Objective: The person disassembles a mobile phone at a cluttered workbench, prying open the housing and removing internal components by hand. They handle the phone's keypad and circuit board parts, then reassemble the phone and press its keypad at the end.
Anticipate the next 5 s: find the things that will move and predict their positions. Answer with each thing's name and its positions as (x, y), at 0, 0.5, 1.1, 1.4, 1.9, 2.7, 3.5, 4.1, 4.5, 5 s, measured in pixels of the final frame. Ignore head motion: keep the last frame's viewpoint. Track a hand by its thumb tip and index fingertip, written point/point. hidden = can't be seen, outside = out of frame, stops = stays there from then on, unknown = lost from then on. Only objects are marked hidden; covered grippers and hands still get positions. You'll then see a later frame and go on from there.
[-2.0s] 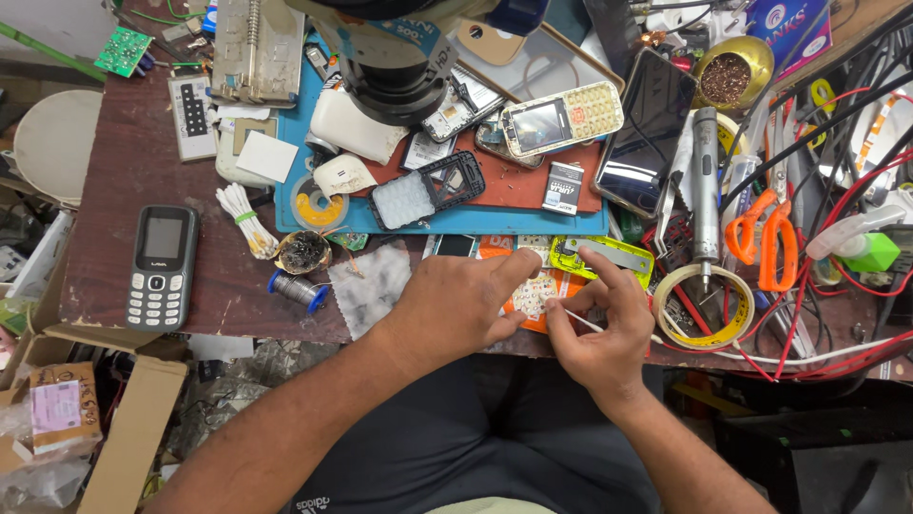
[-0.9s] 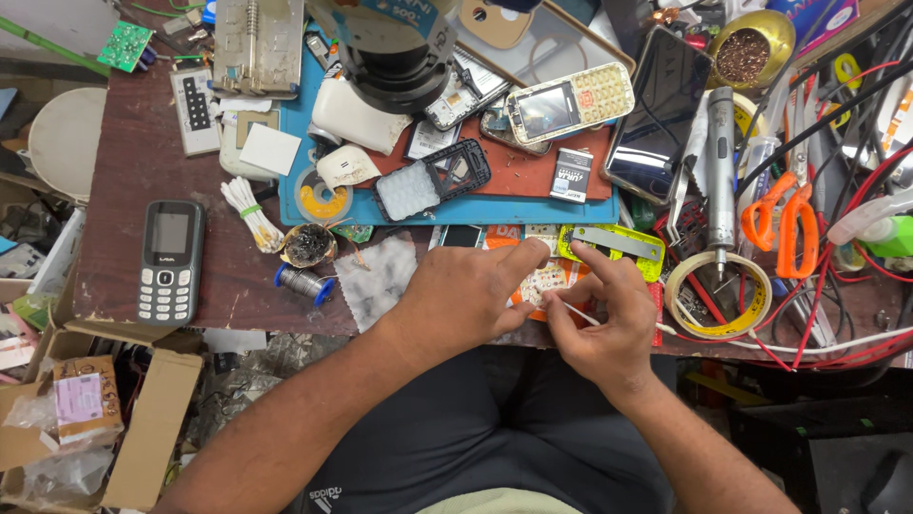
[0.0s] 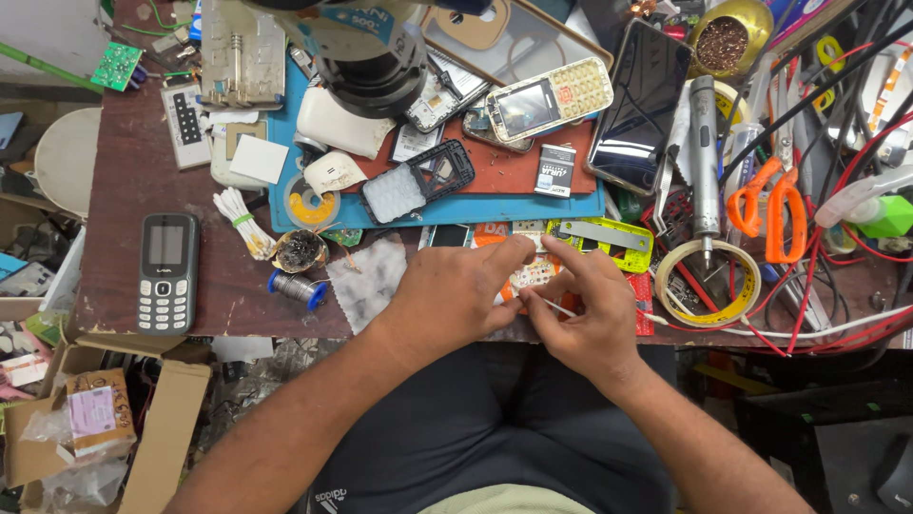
white cotton swab: (553, 306) (560, 310) (557, 315) (558, 314) (563, 313) (569, 313) (577, 312) (583, 310) stops
left hand: (524, 301)/(524, 249) (521, 305)/(523, 251) (514, 281)/(522, 248) (519, 289)/(519, 251) stops
right hand: (528, 292)/(547, 235) (537, 296)/(556, 233) (535, 302)/(540, 249) (540, 301)/(548, 246) (546, 301)/(551, 246) (551, 297)/(559, 246) (558, 294)/(571, 246) (567, 295)/(588, 245) stops

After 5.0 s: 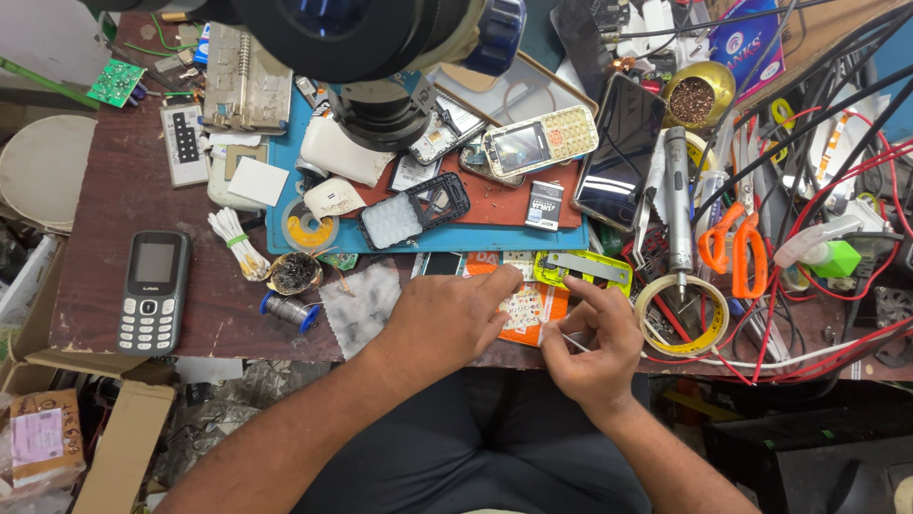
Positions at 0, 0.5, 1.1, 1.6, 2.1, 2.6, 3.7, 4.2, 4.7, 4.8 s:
white keypad membrane: (522, 307) (523, 308) (527, 312) (527, 312) (527, 312) (528, 320) (562, 366) (528, 334) (499, 299) (499, 299)
white cotton swab: (569, 338) (588, 327) hidden hidden hidden (541, 308) (582, 307) (570, 303) (545, 294) (543, 300)
left hand: (507, 319)/(507, 283) (504, 318)/(517, 279) (469, 275)/(494, 259) (432, 233)/(442, 227) (506, 335)/(496, 317) (509, 354)/(492, 324) (522, 382)/(524, 371) (497, 381)/(496, 362) (462, 312)/(435, 316) (454, 295)/(416, 288)
right hand: (555, 322)/(572, 278) (572, 317)/(619, 304) (599, 276)/(624, 259) (566, 284)/(554, 265) (549, 332)/(553, 314) (556, 317)/(561, 304) (579, 354)/(605, 364) (603, 332)/(617, 337) (550, 304)/(562, 299) (550, 308)/(562, 305)

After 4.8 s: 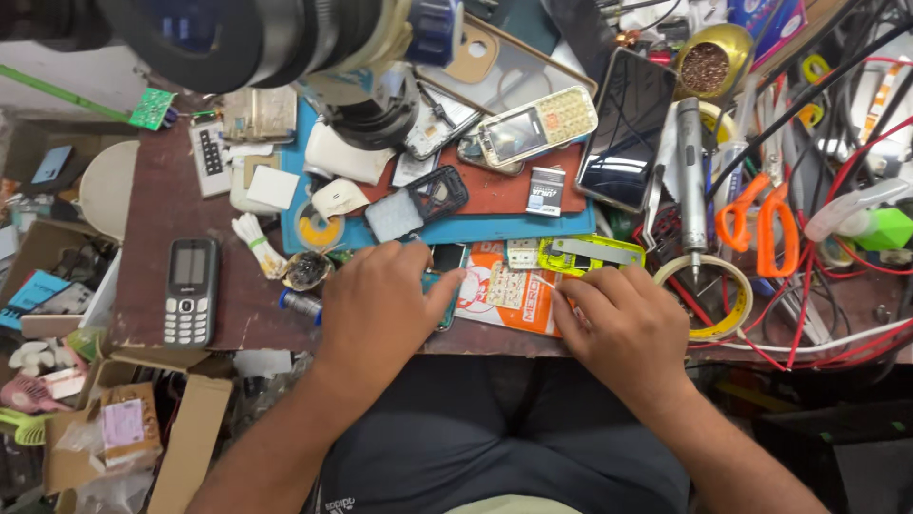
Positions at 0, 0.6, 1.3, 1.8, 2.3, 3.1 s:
teal phone circuit board with screen: (444, 284) (433, 293) (511, 248) (529, 254) stops
white cotton swab: (549, 286) (551, 305) (559, 287) (555, 290) (557, 288) (546, 299)
left hand: (460, 284)/(423, 279) (441, 304)/(421, 221) (503, 285)/(512, 236) (512, 298)/(531, 254) (514, 298)/(532, 257) (513, 276)/(534, 256)
right hand: (558, 293)/(569, 290) (555, 304)/(564, 304) (564, 292)/(568, 277) (555, 291)/(556, 278) (552, 292)/(554, 279) (544, 300)/(544, 290)

